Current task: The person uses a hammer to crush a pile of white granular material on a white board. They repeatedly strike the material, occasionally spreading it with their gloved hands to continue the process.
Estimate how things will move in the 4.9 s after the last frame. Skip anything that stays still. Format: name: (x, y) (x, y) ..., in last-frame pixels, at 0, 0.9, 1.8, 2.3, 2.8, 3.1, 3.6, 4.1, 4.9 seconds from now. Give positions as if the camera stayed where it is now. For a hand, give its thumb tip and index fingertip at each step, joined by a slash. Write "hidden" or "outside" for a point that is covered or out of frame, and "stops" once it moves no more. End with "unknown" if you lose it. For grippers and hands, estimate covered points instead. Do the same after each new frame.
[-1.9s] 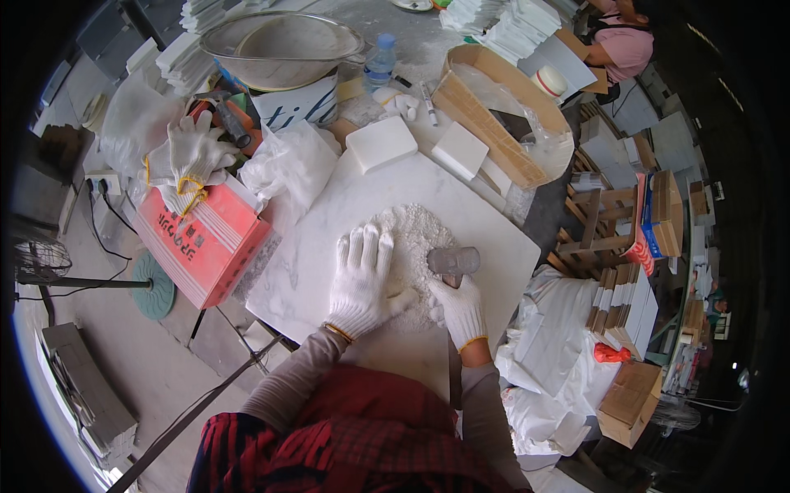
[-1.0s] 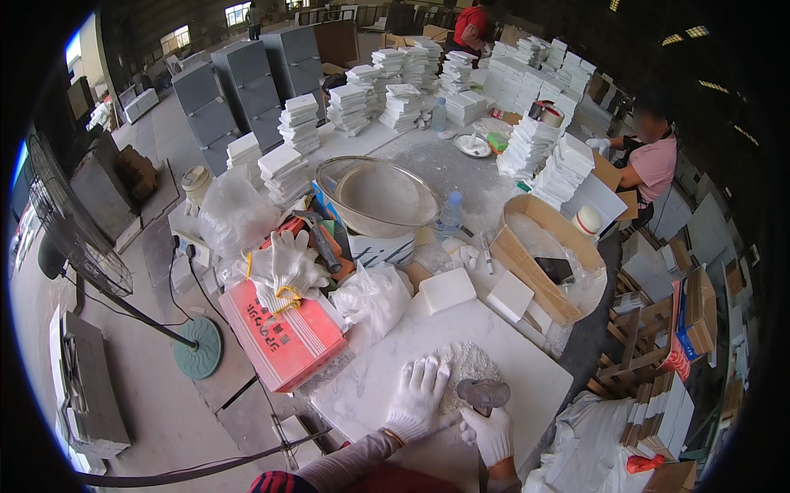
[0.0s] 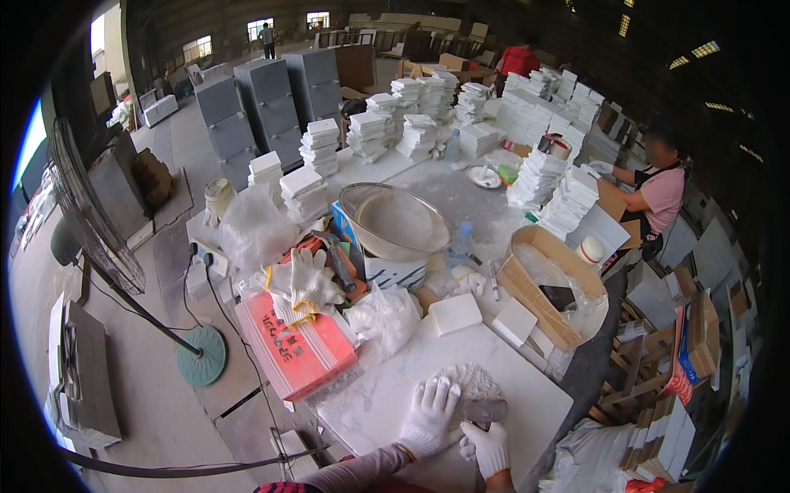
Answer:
small sledge hammer: (484, 412) (476, 412) (462, 417) (465, 415) (468, 417) (486, 421) (486, 419) (486, 417) (474, 413)
right hand: (463, 424)/(468, 425) (456, 424)/(461, 427) (445, 428)/(459, 421) (448, 426)/(456, 428) (451, 425)/(459, 426) (458, 431)/(463, 433) (461, 428)/(463, 431) (464, 426)/(466, 430) (454, 427)/(459, 430)

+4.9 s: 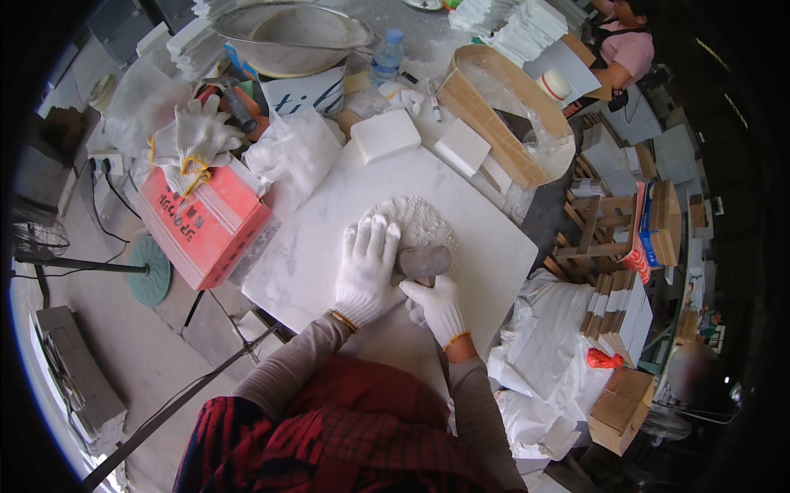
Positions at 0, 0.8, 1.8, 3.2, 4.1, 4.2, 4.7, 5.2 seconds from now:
small sledge hammer: (425, 263) (437, 270) (437, 269) (443, 261) (425, 262) (436, 261) stops

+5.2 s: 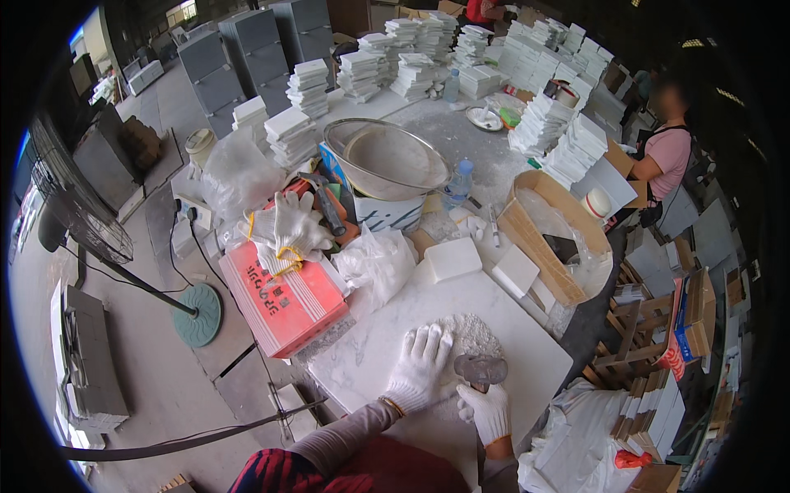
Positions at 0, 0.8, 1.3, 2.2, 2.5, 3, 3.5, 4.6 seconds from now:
small sledge hammer: (480, 370) (455, 365) (450, 364) (468, 366) (469, 365) (465, 364) (459, 361) (447, 363)
left hand: (454, 381)/(445, 335) (440, 377)/(439, 331) (440, 379)/(438, 332) (452, 376)/(443, 333) (444, 376)/(438, 334) (443, 375)/(435, 333) (439, 370)/(431, 332) (422, 374)/(423, 328)
right hand: (459, 385)/(463, 385) (437, 378)/(451, 377) (435, 376)/(450, 375) (447, 375)/(454, 379) (448, 375)/(459, 385) (441, 381)/(450, 383) (439, 377)/(450, 377) (435, 375)/(446, 373)

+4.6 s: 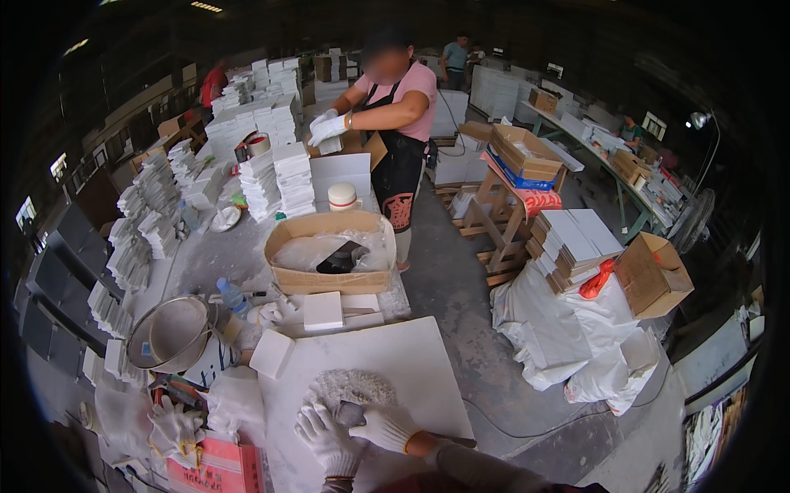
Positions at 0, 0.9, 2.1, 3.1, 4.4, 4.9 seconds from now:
small sledge hammer: (351, 414) (348, 410) (344, 418) (357, 418) (373, 406) (371, 402)
left hand: (355, 432)/(315, 408) (352, 429)/(314, 405) (353, 430)/(321, 404) (358, 426)/(323, 403) (370, 422)/(325, 401) (368, 423)/(325, 401)
right hand: (350, 430)/(360, 419) (349, 429)/(359, 418) (352, 434)/(359, 424) (357, 432)/(369, 421) (363, 427)/(376, 428) (365, 425)/(371, 422)

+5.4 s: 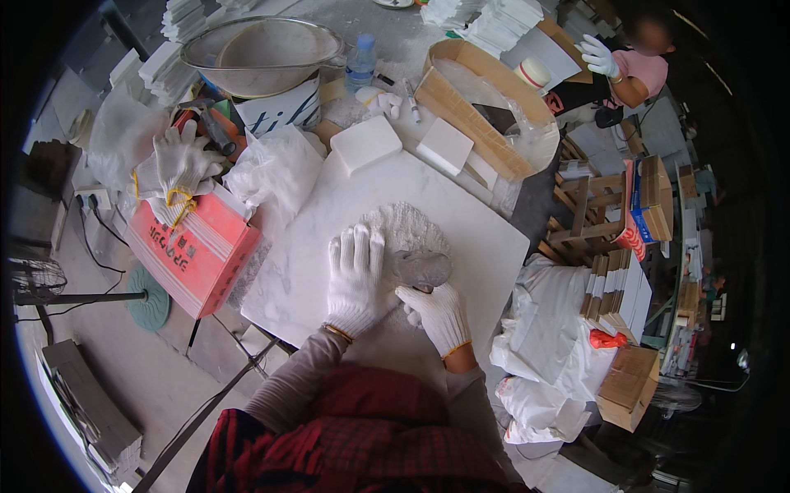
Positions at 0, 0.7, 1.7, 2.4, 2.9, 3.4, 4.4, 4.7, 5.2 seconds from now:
small sledge hammer: (422, 270) (425, 271) (428, 270) (412, 271) (412, 273) (417, 272) (417, 272) (436, 272) (438, 271)

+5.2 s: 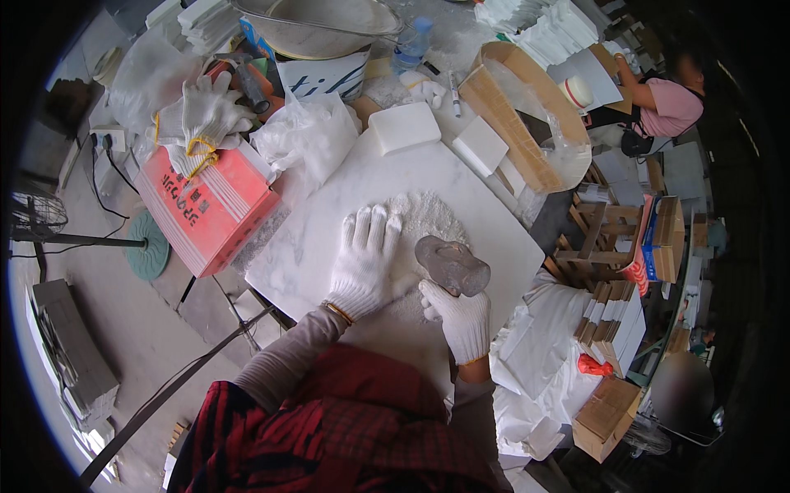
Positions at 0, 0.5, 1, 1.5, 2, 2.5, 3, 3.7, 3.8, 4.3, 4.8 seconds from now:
small sledge hammer: (452, 267) (447, 265) (457, 267) (465, 257) (437, 258) (446, 250) (450, 256) (446, 256) (463, 254) stops
right hand: (421, 282)/(426, 282) (414, 281)/(421, 284) (424, 282)/(428, 283) (437, 269)/(441, 272) (416, 274)/(422, 278) (423, 268)/(428, 269) (427, 267)/(431, 270) (423, 270)/(425, 274) (434, 268)/(436, 269) stops

